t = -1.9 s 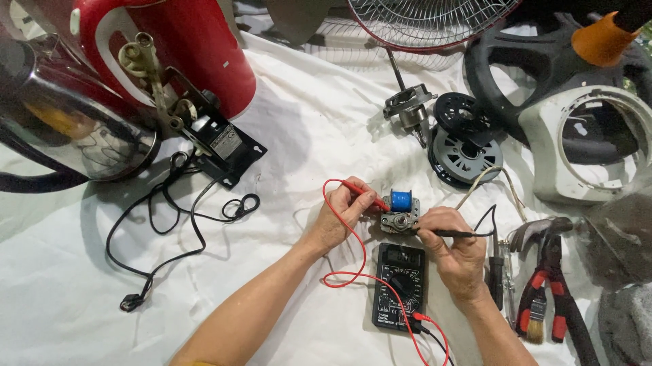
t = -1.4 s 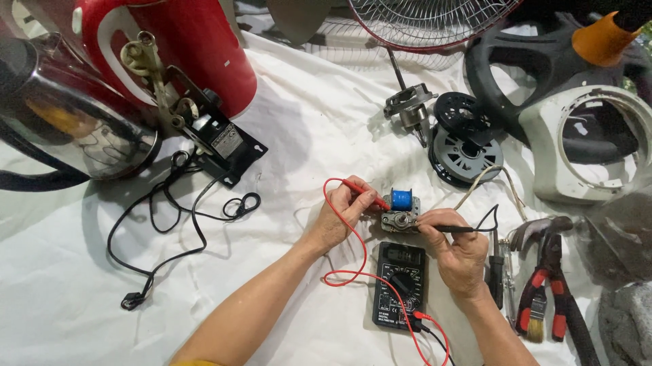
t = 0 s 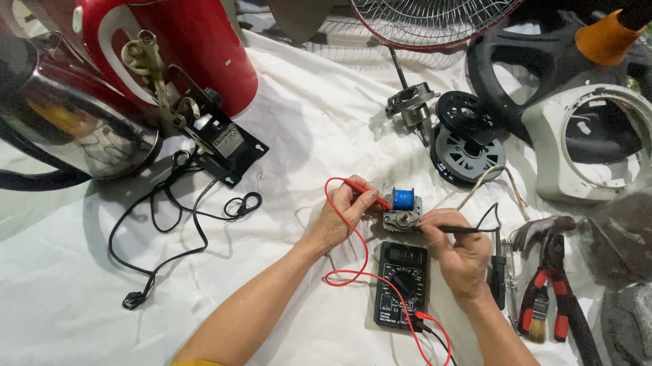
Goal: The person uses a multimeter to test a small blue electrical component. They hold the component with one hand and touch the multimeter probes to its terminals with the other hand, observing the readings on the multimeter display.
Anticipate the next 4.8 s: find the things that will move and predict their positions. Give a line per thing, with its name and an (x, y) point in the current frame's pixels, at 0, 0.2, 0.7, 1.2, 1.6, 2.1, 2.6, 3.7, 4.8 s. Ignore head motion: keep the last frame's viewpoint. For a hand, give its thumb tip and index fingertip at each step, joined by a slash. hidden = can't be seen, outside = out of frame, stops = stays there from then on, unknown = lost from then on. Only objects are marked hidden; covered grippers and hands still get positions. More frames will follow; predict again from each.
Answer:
black multimeter probe: (451, 229) (463, 218) (454, 217) (455, 212) (458, 211) (456, 210) (458, 209) (456, 205) (454, 203)
right hand: (423, 224)/(425, 226) (444, 212)/(442, 215) (429, 213)/(429, 213) (433, 206)/(430, 209) (438, 204)/(435, 209) (435, 204)/(433, 208) (439, 202)/(435, 208) (436, 201)/(433, 205) (429, 199)/(429, 201)

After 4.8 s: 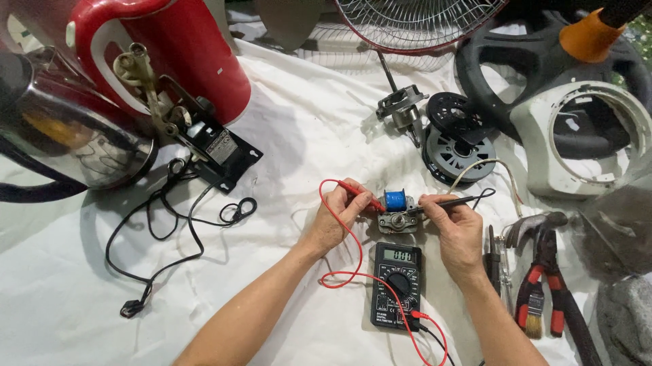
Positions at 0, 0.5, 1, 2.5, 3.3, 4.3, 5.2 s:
black multimeter probe: (446, 204) (448, 204) (449, 202) (445, 233) (445, 232) (456, 224) (453, 226)
right hand: (422, 202)/(422, 203) (431, 200)/(426, 204) (430, 198)/(424, 205) (417, 235)/(419, 230) (417, 234)/(420, 229) (425, 224)/(430, 222) (422, 226)/(426, 224)

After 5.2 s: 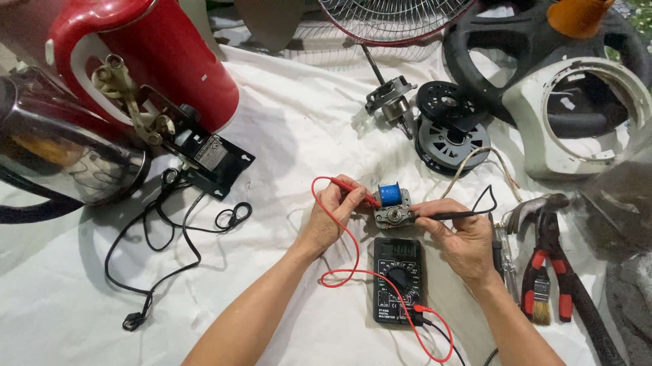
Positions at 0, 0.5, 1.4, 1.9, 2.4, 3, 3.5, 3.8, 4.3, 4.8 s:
black multimeter probe: (444, 216) (440, 218) (442, 216) (429, 186) (427, 189) (428, 189) (429, 188) (430, 187) stops
right hand: (413, 218)/(417, 216) (408, 221)/(413, 217) (411, 220)/(417, 218) (409, 201)/(407, 199) (404, 206)/(402, 202) (407, 204)/(404, 203) (406, 201)/(406, 200) (406, 200)/(406, 198) (414, 186)/(413, 184) (408, 192)/(408, 191)

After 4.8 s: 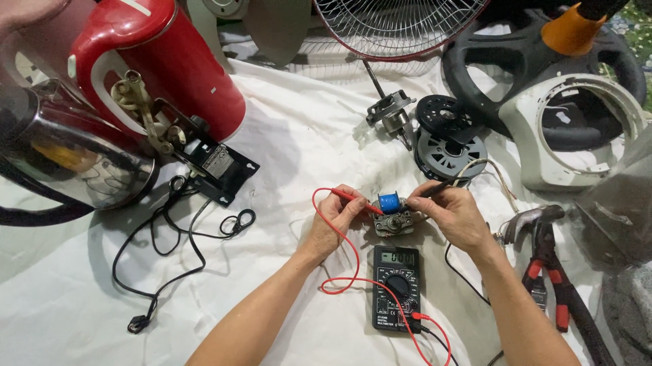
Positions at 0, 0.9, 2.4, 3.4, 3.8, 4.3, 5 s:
black multimeter probe: (430, 192) (430, 189) (426, 191) (439, 201) (443, 216) (431, 234) (433, 233)
right hand: (408, 201)/(408, 200) (412, 196)/(409, 200) (406, 196)/(406, 202) (426, 200)/(420, 202) (426, 212)/(420, 216) (405, 234)/(404, 233) (406, 233)/(406, 233)

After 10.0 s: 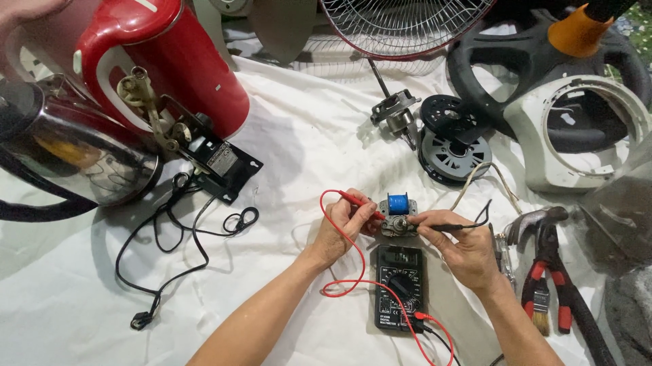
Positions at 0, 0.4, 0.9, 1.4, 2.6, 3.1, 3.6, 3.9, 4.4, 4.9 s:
black multimeter probe: (443, 227) (438, 229) (443, 226) (442, 225) (452, 221) (436, 237) (436, 242) (438, 242) (439, 241) (446, 235)
right hand: (417, 227)/(417, 229) (413, 231)/(413, 230) (418, 226)/(417, 229) (417, 226)/(416, 228) (426, 220)/(423, 219) (410, 236)/(408, 232) (413, 244)/(414, 240) (415, 245)/(416, 239) (416, 246)/(416, 238) (420, 234)/(421, 233)

